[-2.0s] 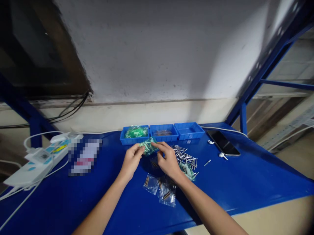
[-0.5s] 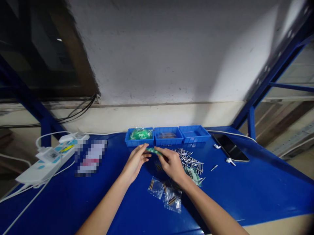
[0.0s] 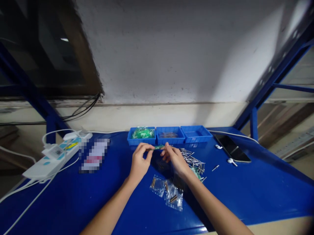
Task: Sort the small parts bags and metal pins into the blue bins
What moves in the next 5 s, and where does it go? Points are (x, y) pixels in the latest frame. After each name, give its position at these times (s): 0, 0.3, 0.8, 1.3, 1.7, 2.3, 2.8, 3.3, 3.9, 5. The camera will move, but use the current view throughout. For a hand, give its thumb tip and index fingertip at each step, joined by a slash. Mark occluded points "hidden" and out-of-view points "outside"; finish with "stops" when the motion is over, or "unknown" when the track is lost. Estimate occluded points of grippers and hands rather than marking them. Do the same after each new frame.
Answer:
bag of bright green parts: (158, 148) (165, 145) (144, 134) stops
clear bag of brass parts: (162, 166) (162, 166) (162, 166) (159, 160) (156, 156) (165, 151) (163, 150) (218, 132) hidden hidden
clear bag of brass parts: (158, 185) (158, 185) (158, 185) (158, 185) (158, 185) (158, 185) (158, 185) (158, 185) (158, 154) (163, 150)
left hand: (151, 150)/(154, 150) (151, 152)/(154, 147) (143, 145)/(141, 137) (164, 162)/(164, 156) (158, 161)/(158, 154) (158, 156)/(162, 157) (158, 154)/(161, 154) (164, 182)/(166, 175) (156, 151)/(158, 150) (160, 154)/(160, 151)
right hand: (166, 143)/(159, 151) (167, 145)/(166, 143) (151, 133)/(145, 131) (151, 136)/(147, 132) (166, 152)/(163, 151) (166, 152)/(165, 149) (166, 148)/(163, 154) (214, 137)/(222, 134) (167, 145)/(165, 148) (166, 149)/(165, 147)

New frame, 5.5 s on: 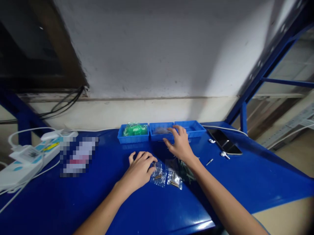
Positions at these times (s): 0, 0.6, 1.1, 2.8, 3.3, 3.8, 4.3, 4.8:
clear bag of brass parts: (157, 169) (149, 154) (154, 152) (162, 143) (160, 144) (155, 149) (158, 141) (152, 146)
clear bag of brass parts: (159, 178) (151, 164) (152, 168) stops
left hand: (153, 167)/(157, 164) (142, 148)/(147, 147) (149, 150)/(151, 154) unknown
right hand: (166, 136)/(167, 128) (157, 157)/(155, 158) (156, 145)/(155, 143) (164, 145)/(160, 145) (163, 144)/(160, 144) (162, 146)/(159, 149) (159, 145)/(157, 144) (158, 148)/(151, 143)

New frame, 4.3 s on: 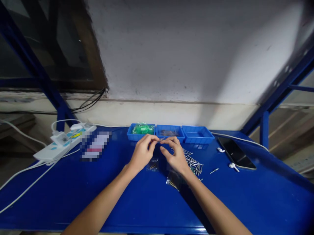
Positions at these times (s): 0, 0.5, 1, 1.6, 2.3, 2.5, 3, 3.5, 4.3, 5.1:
clear bag of brass parts: (160, 141) (155, 146) (164, 145) hidden hidden hidden hidden hidden hidden hidden
clear bag of brass parts: (153, 165) (153, 165) (153, 165) (152, 153) (155, 145) (155, 147) (160, 148) (155, 145) (178, 128) hidden
bag of pale green parts: (189, 176) (189, 176) (189, 176) (189, 176) (189, 176) (189, 176) (189, 176) (189, 176) (189, 176) (177, 166)
pile of metal pins: (193, 164) (193, 164) (193, 164) (193, 164) (193, 164) (193, 164) (193, 164) (193, 164) (193, 164) (180, 159)
left hand: (155, 142)/(158, 142) (153, 143)/(156, 144) (158, 153)/(162, 149) (153, 155)/(153, 153) (151, 143)/(154, 146) (152, 145)/(152, 145) (155, 149)/(160, 148) (151, 141)/(155, 146) (183, 181)/(181, 159) (170, 150)/(169, 147)
right hand: (162, 146)/(160, 145) (161, 149)/(154, 143) (168, 140)/(165, 143) (171, 139)/(171, 136) (161, 148)/(157, 145) (160, 151)/(155, 145) (161, 142)/(160, 147) (161, 147)/(158, 147) (181, 132)/(181, 123) (176, 177)/(174, 149)

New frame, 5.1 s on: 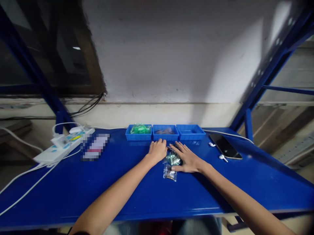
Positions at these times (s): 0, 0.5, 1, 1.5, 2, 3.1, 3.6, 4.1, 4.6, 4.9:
clear bag of brass parts: (170, 173) (156, 176) (157, 178) stops
bag of pale green parts: (173, 159) (153, 159) (155, 163) stops
pile of metal pins: (175, 153) (158, 157) (163, 159) stops
metal pin: hidden hidden (154, 147) (157, 148) (159, 149) (160, 152) (160, 152) stops
left hand: (166, 147)/(165, 145) (149, 151)/(148, 153) (151, 144)/(149, 151) (153, 148)/(153, 148) (154, 150)/(155, 151) (155, 151)/(155, 156) (156, 151)/(157, 155) (156, 151)/(156, 153) (156, 150)/(158, 151) (155, 148)/(155, 151)
right hand: (172, 170)/(170, 145) (153, 171)/(151, 150) (157, 154)/(157, 147) (162, 148)/(162, 151) (163, 149)/(163, 154) stops

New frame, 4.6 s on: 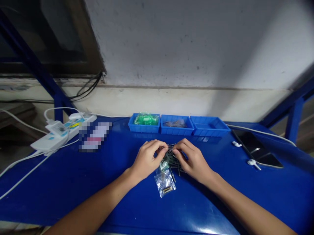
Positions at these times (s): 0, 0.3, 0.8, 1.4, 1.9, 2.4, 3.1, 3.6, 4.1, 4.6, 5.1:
metal pin: (170, 149) (171, 149) (173, 146) (171, 131) (169, 130) (168, 133) (166, 135) (203, 118) (220, 108) stops
metal pin: hidden hidden hidden hidden hidden hidden hidden hidden hidden (161, 145) (165, 139)
left hand: (166, 149)/(167, 149) (164, 146)/(165, 149) (164, 144)/(165, 146) (166, 128)/(167, 137) (163, 135)/(166, 139) (164, 137)/(165, 141) (162, 136)/(159, 148) (152, 137)/(153, 140) (157, 148)/(158, 148) (158, 142)/(159, 145) (161, 138)/(162, 139)
right hand: (176, 152)/(174, 152) (175, 152)/(173, 151) (176, 151)/(174, 147) (175, 135)/(171, 136) (172, 139)/(170, 137) (172, 138)/(170, 142) (170, 140)/(168, 142) (205, 128)/(202, 125) (190, 129)/(189, 127) (165, 145)/(163, 141) (170, 139)/(167, 143)

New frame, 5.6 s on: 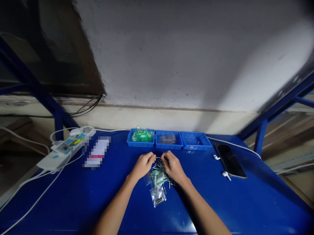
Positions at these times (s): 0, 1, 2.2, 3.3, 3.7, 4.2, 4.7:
metal pin: (158, 158) (158, 157) (159, 156) (160, 157) (160, 157) (159, 157) (202, 144)
left hand: (155, 156)/(156, 161) (155, 156)/(156, 158) (155, 157)/(155, 155) (156, 156)/(156, 157) (157, 158)/(157, 157) (155, 156)/(154, 162) (147, 164)/(153, 163)
right hand: (164, 158)/(162, 161) (162, 158)/(162, 163) (164, 157)/(163, 160) (165, 157)/(163, 160) (165, 156)/(163, 159) (163, 159)/(162, 160) (211, 148)/(201, 152)

